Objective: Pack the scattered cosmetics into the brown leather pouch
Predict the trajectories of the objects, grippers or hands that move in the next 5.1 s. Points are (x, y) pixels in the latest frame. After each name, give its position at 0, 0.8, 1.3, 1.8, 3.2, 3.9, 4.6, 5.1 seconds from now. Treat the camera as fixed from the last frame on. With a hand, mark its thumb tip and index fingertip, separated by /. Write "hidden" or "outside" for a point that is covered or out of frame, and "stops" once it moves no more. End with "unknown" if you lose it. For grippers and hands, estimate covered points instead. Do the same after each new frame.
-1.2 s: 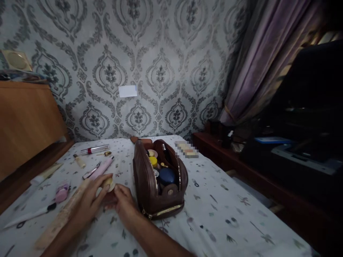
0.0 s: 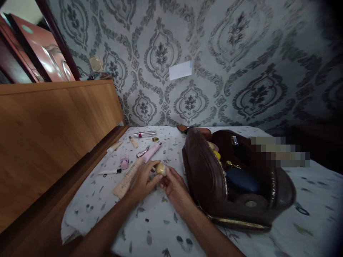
right hand: (166, 168)/(163, 166) (166, 168)/(163, 169) (166, 168)/(164, 168) (165, 167)/(163, 168) (164, 166)/(162, 167) (165, 166)/(163, 168) (169, 168)/(164, 170) (174, 166)/(164, 170)

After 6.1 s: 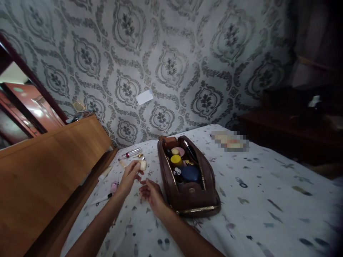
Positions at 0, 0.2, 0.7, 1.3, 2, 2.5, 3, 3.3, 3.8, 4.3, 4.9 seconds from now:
small round cream-colored jar: (143, 165) (142, 161) (169, 138) hidden hidden (176, 146) stops
large peach tube: (117, 202) (117, 202) (117, 202) (117, 202) (117, 202) (117, 202) (117, 202) (117, 202) (117, 202) (110, 205) (106, 203)
left hand: (141, 163)/(143, 165) (141, 157)/(142, 160) (170, 139)/(169, 135) (178, 144)/(175, 143) (179, 146)/(175, 144) (144, 164)/(146, 162) (144, 190)/(145, 182) (145, 192)/(145, 180) (144, 192)/(144, 183) (120, 194)/(124, 183) (132, 178)/(132, 172)
right hand: (146, 177)/(142, 183) (146, 177)/(142, 184) (146, 175)/(143, 184) (147, 175)/(142, 184) (148, 176)/(143, 185) (149, 174)/(145, 178) (139, 195)/(136, 187) (139, 191)/(138, 186) (135, 191)/(139, 192) (133, 193)/(140, 201) (135, 193)/(141, 201)

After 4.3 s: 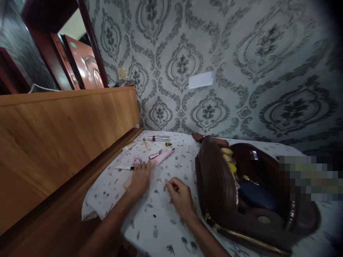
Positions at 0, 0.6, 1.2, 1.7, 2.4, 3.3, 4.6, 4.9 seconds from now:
slim beige tube with silver cap: (147, 144) (147, 144) (147, 144) (147, 144) (147, 144) (147, 144) (147, 147) (167, 175)
left hand: (145, 172)/(150, 163) (160, 162)/(160, 157) (154, 155)/(156, 154) (152, 157)/(153, 157) (152, 152)/(152, 151) (164, 151)/(164, 151) (143, 148)/(140, 146) (161, 178)/(156, 176)
right hand: (165, 180)/(170, 191) (166, 180)/(170, 191) (166, 181)/(170, 191) (165, 180)/(170, 191) (165, 180)/(170, 191) (164, 180)/(169, 192) (167, 182)/(170, 192) (167, 177)/(161, 175)

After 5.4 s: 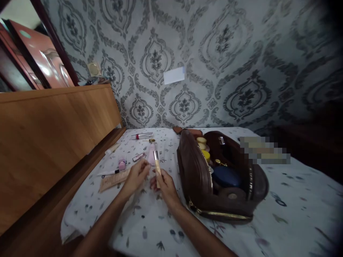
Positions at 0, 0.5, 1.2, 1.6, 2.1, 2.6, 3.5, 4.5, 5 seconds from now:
slim beige tube with silver cap: (157, 167) (151, 171) (151, 172) (148, 162) (173, 143) (209, 140) (246, 153) (239, 158) (239, 158)
left hand: (152, 165)/(149, 169) (146, 153)/(146, 158) (143, 153)/(143, 159) (137, 149)/(140, 148) (154, 126)/(155, 123) (184, 117)/(185, 115) (238, 135)/(240, 137) (218, 135)/(228, 135) (216, 149)/(235, 145)
right hand: (155, 171)/(153, 175) (153, 171)/(151, 180) (154, 172)/(154, 174) (158, 168)/(155, 172) (165, 165)/(157, 171) (167, 166)/(157, 171) (161, 166)/(158, 172) (161, 166)/(158, 172) (162, 169)/(160, 173)

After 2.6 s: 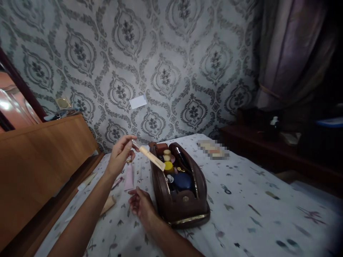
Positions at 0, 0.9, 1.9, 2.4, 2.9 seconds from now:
slim beige tube with silver cap: (151, 156) (183, 159) (186, 163) stops
left hand: (133, 141)/(137, 138) (177, 147)/(180, 147) (167, 148)/(174, 147) (170, 160)/(182, 153) (137, 171)/(145, 167)

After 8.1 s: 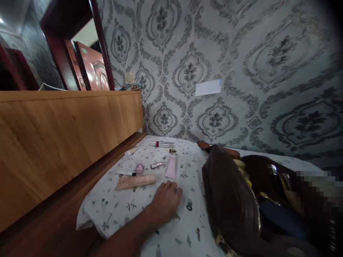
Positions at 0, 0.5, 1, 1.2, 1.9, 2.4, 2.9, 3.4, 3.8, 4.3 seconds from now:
pale yellow tube with white cap: (131, 151) (131, 151) (133, 149) (134, 148) (137, 147) (160, 173) (166, 185) (166, 184) (164, 180) (164, 185)
left hand: (177, 201)/(179, 196) (148, 160)/(150, 160) (131, 152)/(134, 151) (132, 150)/(132, 148) (136, 153)/(135, 151) (154, 174)/(157, 166) (156, 171)/(160, 167) stops

